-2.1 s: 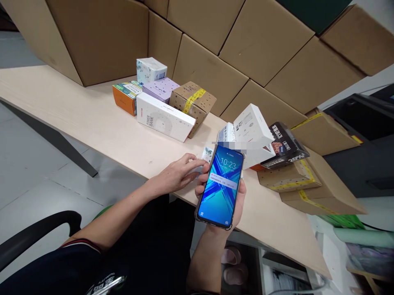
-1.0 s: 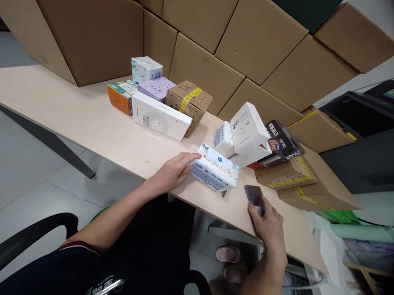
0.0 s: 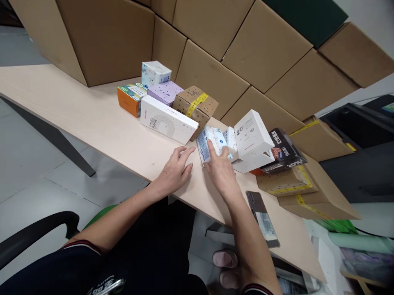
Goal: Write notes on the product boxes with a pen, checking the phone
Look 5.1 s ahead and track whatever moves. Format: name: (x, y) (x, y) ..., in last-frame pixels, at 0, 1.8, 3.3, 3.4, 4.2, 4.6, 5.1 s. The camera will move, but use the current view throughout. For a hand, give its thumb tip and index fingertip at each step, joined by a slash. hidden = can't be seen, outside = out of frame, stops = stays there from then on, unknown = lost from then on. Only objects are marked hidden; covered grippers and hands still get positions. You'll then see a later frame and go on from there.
white and blue tissue pack: (211, 144) (221, 135) stops
white power bank box: (168, 120) (200, 159) (203, 160) (203, 161) (202, 161) (202, 161) (204, 165)
black and clear pen: (228, 196) (228, 196) (228, 196) (228, 196) (230, 186) (237, 185) (291, 207)
right hand: (208, 160)/(208, 142) (221, 167)/(220, 157) (218, 181)/(218, 170) (220, 178)/(218, 173) (230, 181)/(233, 182) (236, 179)/(231, 175) (282, 194)/(277, 186)

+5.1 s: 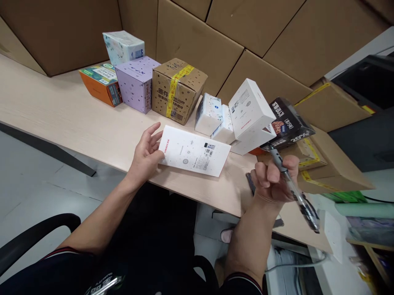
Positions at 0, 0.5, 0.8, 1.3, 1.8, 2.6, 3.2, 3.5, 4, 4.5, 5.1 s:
smartphone: (265, 202) (265, 202) (265, 202) (265, 202) (265, 202) (265, 202) (265, 202) (265, 202) (265, 202) (261, 192) (255, 192)
white power bank box: (194, 152) (198, 157) (198, 155) (202, 156) (199, 155) (197, 154) (199, 155) (193, 148) (190, 146) stops
black and clear pen: (294, 188) (273, 167) (269, 166) (260, 151) (244, 154) (236, 156) (246, 155) (243, 164) (220, 167) stops
left hand: (165, 155)/(159, 124) (170, 158)/(166, 124) (171, 157)/(172, 140) (181, 158)/(184, 149) (177, 162)/(185, 153) (180, 157)/(185, 154) (179, 156)/(185, 153) (171, 150)/(177, 143) (168, 148)/(175, 139) stops
right hand: (283, 175)/(278, 167) (271, 167)/(265, 164) (264, 165)/(261, 161) (251, 148)/(247, 149) (231, 148)/(225, 149) (216, 151)/(218, 156) (226, 147)/(227, 152) (235, 154)/(231, 148) (225, 161)/(214, 156) (251, 192)/(269, 182) (250, 197)/(265, 183)

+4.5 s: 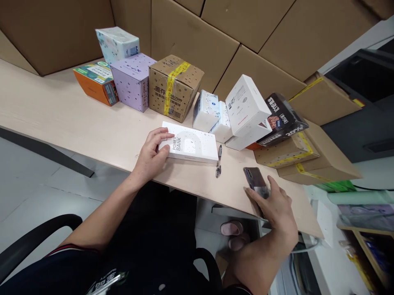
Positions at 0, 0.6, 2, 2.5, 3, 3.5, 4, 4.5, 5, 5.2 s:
smartphone: (257, 185) (252, 185) (201, 162) (200, 161) (210, 168) (245, 181) (262, 200) stops
white power bank box: (189, 143) (188, 144) (175, 141) (175, 141) (180, 143) (193, 151) (196, 160) (243, 75) (227, 93) (226, 94)
left hand: (167, 145)/(174, 137) (167, 146)/(174, 137) (168, 146)/(174, 138) (168, 146)/(174, 138) (168, 145)/(173, 138) (169, 140)/(173, 141) (163, 134)/(169, 137) (161, 137)/(162, 131) (192, 102)/(182, 68) (199, 99)/(188, 74)
right hand: (248, 186)/(266, 175) (247, 190)/(261, 177) (215, 151)/(190, 151) (213, 149)/(189, 150) (225, 158)/(206, 153) (244, 187)/(248, 175) (223, 180)/(227, 159) (252, 105)/(285, 79) (225, 100)/(238, 96) (224, 107)/(240, 95)

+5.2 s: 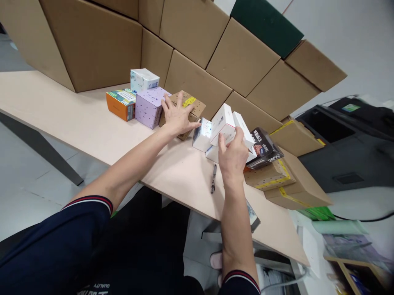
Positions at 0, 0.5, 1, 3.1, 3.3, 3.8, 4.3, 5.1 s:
black and clear pen: (214, 179) (214, 179) (214, 179) (214, 179) (214, 179) (214, 179) (213, 175) (228, 139)
brown patterned box with yellow tape: (186, 113) (186, 116) (177, 137) (180, 137) (180, 142) (177, 142) stops
left hand: (201, 125)/(194, 106) (201, 125)/(193, 109) (168, 134)/(160, 119) (151, 146)/(153, 133) (153, 156)/(150, 138) (151, 165)/(144, 147) (187, 163)/(198, 153) (193, 161)/(198, 151)
right hand: (220, 134)/(233, 127) (204, 148)/(203, 145) (205, 149)/(195, 144) (205, 163)/(206, 147) (205, 164)/(216, 140) (210, 157)/(207, 161) (212, 171)/(208, 171) (214, 131)/(214, 137)

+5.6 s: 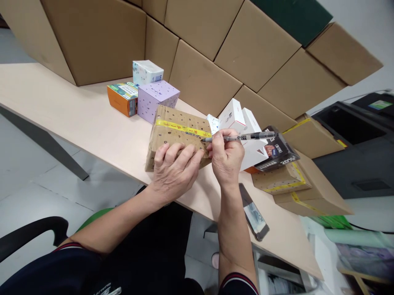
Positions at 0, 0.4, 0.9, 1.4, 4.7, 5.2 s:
smartphone: (254, 213) (254, 213) (254, 213) (254, 213) (203, 164) (205, 163)
black and clear pen: (238, 137) (238, 137) (247, 166) (211, 176) hidden hidden
brown patterned box with yellow tape: (180, 138) (180, 138) (181, 139) (182, 139) (167, 137) (169, 136)
left hand: (198, 162)/(202, 152) (198, 162)/(204, 151) (197, 160)/(204, 151) (197, 160)/(204, 151) (184, 164)/(194, 154) (189, 163)/(195, 156)
right hand: (217, 131)/(214, 140) (217, 131)/(214, 140) (230, 155)/(226, 153) (217, 174)/(210, 169) (224, 152)/(201, 137) (224, 151)/(199, 134)

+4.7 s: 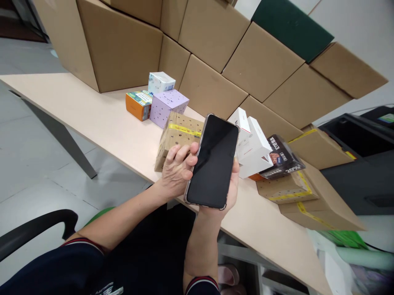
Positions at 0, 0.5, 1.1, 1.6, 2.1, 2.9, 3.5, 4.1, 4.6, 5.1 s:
smartphone: (212, 162) (214, 162) (260, 194) (272, 215) (272, 216) (260, 208) (258, 207) (268, 216) stops
brown patterned box with yellow tape: (179, 139) (179, 139) (199, 145) (210, 144) (212, 140) (204, 125) (207, 118) stops
purple patterned box: (167, 107) (167, 107) (167, 107) (167, 107) (167, 107) (167, 107) (167, 107) (167, 116) (197, 155) (201, 151)
left hand: (192, 165)/(201, 157) (196, 165)/(202, 158) (199, 165)/(210, 152) (196, 165)/(209, 149) (198, 156)/(206, 142) (196, 136)/(207, 126) (199, 123)/(208, 108) (174, 129)/(163, 113) (184, 161)/(185, 128) (181, 155)/(183, 137)
right hand: (230, 155)/(209, 141) (230, 154)/(208, 138) (276, 193)/(255, 176) (289, 217)/(265, 202) (288, 216)/(264, 202) (256, 212)/(266, 206) (256, 209)/(264, 207) (220, 176)/(219, 168) (224, 154)/(208, 161) (218, 166)/(213, 154)

